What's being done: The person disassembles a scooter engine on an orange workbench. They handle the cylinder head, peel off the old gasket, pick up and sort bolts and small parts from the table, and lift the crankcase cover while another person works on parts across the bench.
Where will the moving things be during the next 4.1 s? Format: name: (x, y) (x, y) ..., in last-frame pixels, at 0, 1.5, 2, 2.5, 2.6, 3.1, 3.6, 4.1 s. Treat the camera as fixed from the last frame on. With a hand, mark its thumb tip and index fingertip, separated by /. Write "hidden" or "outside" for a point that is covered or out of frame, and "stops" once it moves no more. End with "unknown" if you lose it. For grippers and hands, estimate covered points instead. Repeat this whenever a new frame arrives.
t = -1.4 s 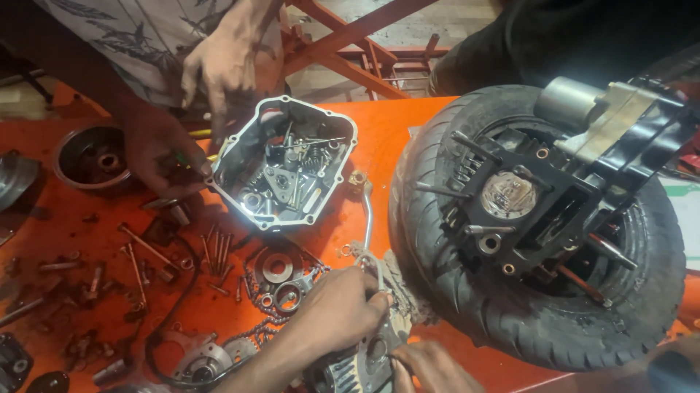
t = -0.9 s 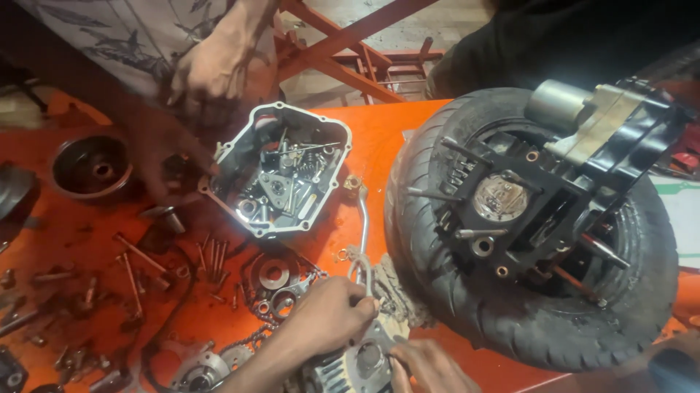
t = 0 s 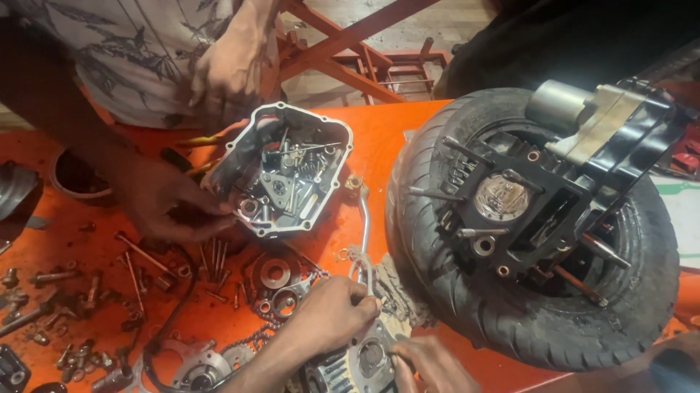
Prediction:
finned aluminium cylinder head: (362, 360) (390, 374) (405, 391) (383, 372) (363, 369) (351, 369) (371, 363) (370, 366)
left hand: (373, 305)/(362, 323) (393, 323)/(379, 322) (405, 336)/(390, 320) (383, 320)/(370, 320) (367, 310)/(355, 322) (361, 314)/(348, 328) (342, 320)/(354, 316) (331, 334)/(344, 322)
right hand: (397, 364)/(397, 355) (419, 383)/(415, 361) (416, 386)/(412, 365) (409, 380)/(407, 366) (407, 377)/(405, 365) (375, 367)/(378, 354) (386, 358)/(389, 345) (376, 369)/(379, 355)

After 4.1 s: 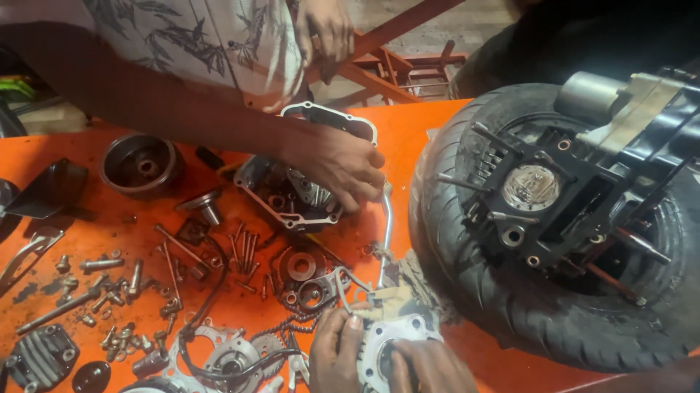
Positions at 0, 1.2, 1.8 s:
left hand: (354, 318)/(367, 309) (348, 326)/(359, 313) (345, 332)/(357, 318)

